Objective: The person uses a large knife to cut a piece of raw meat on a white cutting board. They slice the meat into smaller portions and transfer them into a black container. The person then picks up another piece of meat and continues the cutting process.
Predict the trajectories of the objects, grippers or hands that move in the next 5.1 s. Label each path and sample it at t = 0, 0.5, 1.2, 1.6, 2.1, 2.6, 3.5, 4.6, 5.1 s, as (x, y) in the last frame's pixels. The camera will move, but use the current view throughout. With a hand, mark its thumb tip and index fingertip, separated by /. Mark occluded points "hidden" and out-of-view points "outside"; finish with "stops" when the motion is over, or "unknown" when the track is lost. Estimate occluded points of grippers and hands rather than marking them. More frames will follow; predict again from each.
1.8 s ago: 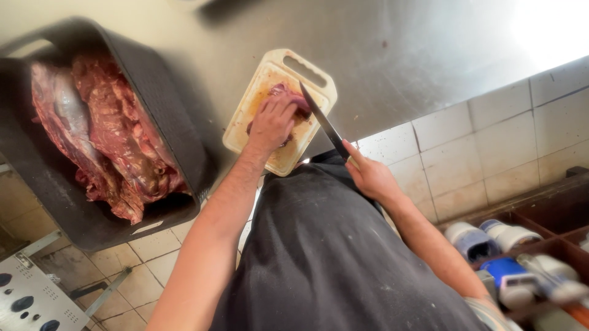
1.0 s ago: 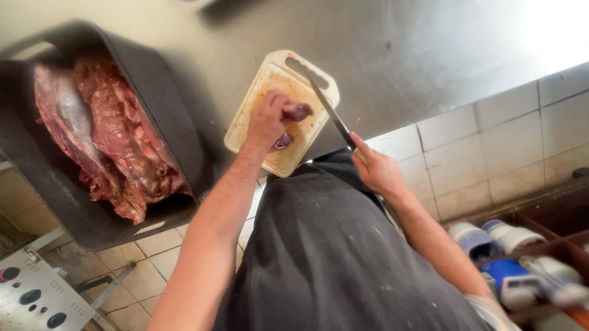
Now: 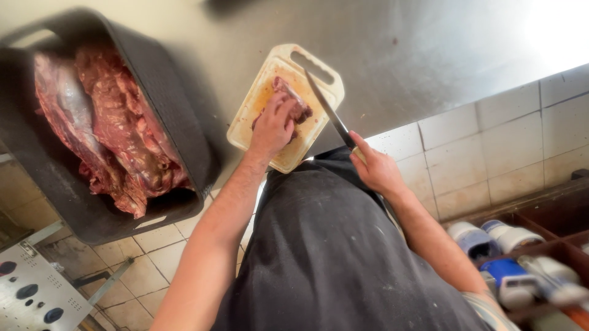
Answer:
large kitchen knife: (334, 119) (327, 119) (325, 119) (319, 109) (298, 81) (299, 86) (289, 67) (315, 108) (284, 75)
thick piece of raw red meat: (292, 99) (295, 96) (301, 91) (304, 88) (304, 81) (299, 84) (293, 85) (303, 86) (301, 82)
left hand: (291, 119)/(294, 104) (303, 106)/(299, 97) (309, 103)/(301, 93) (306, 102)/(298, 93) (303, 98)/(299, 91) (305, 103)/(298, 92) (299, 103)/(298, 87) (291, 99)/(295, 95) (291, 101)/(289, 101)
right hand: (352, 157)/(350, 131) (343, 156)/(340, 132) (347, 158)/(336, 133) (337, 146)/(327, 121) (320, 124)/(308, 97) (321, 129)/(311, 105) (311, 110)/(303, 81) (339, 148)/(329, 123) (313, 111)/(301, 90)

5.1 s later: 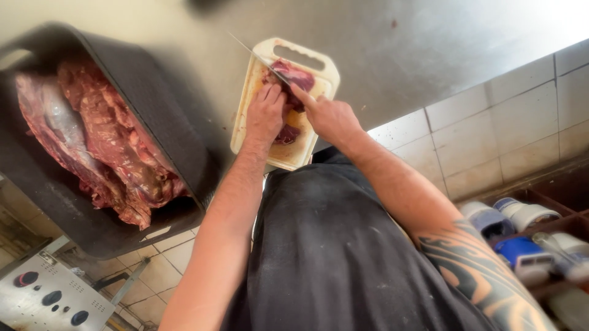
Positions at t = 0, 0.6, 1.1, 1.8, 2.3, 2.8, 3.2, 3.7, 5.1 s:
large kitchen knife: (274, 73) (322, 114) (323, 116) (316, 116) (311, 111) (314, 114) (305, 121) (320, 114) (364, 93)
thick piece of raw red meat: (293, 79) (297, 87) (301, 84) (296, 86) (292, 95) (292, 95) (292, 95) (292, 95) outside
thin fatty strip of raw meat: hidden hidden (289, 91) (286, 98) (279, 120) (270, 108) (267, 109) (264, 111) (265, 101)
left hand: (285, 99)/(283, 99) (292, 105)/(276, 96) (295, 92)/(283, 90) (291, 104)/(284, 104) (265, 125)/(268, 126) (293, 117)/(285, 115) (282, 124)/(281, 132) (295, 125)/(283, 102) outside
right hand: (308, 109)/(294, 87) (353, 149)/(340, 126) (345, 150)/(336, 126) (341, 151)/(330, 125) (339, 149)/(327, 125) (338, 152)/(327, 127) (334, 152)/(321, 129) (341, 157)/(338, 128) (369, 135)/(376, 109)

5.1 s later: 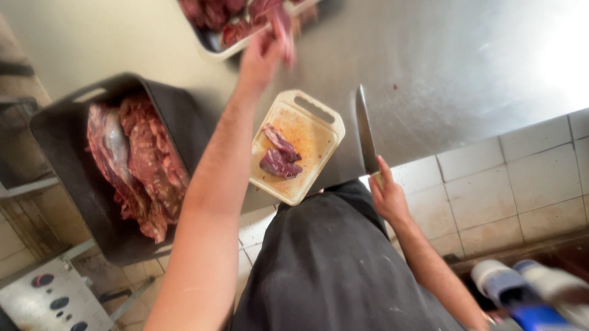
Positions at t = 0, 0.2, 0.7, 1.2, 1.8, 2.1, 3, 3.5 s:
large kitchen knife: (368, 143) (365, 143) (353, 157) (342, 160) (316, 164) (319, 165) (295, 136) (316, 153)
thin fatty strip of raw meat: (281, 143) (281, 143) (285, 143) (294, 147) (297, 141) (300, 141) stops
left hand: (286, 41)/(282, 41) (282, 93)/(278, 78) (283, 145)/(284, 137) (299, 141)/(295, 130) (299, 140)/(290, 131) (303, 141)/(294, 134) stops
right hand: (371, 179)/(379, 157) (368, 182)/(376, 159) (356, 195)/(363, 171) (349, 198)/(354, 174) (332, 197)/(326, 175) (338, 198)/(329, 177) (317, 168)/(304, 149) (337, 185)/(325, 165)

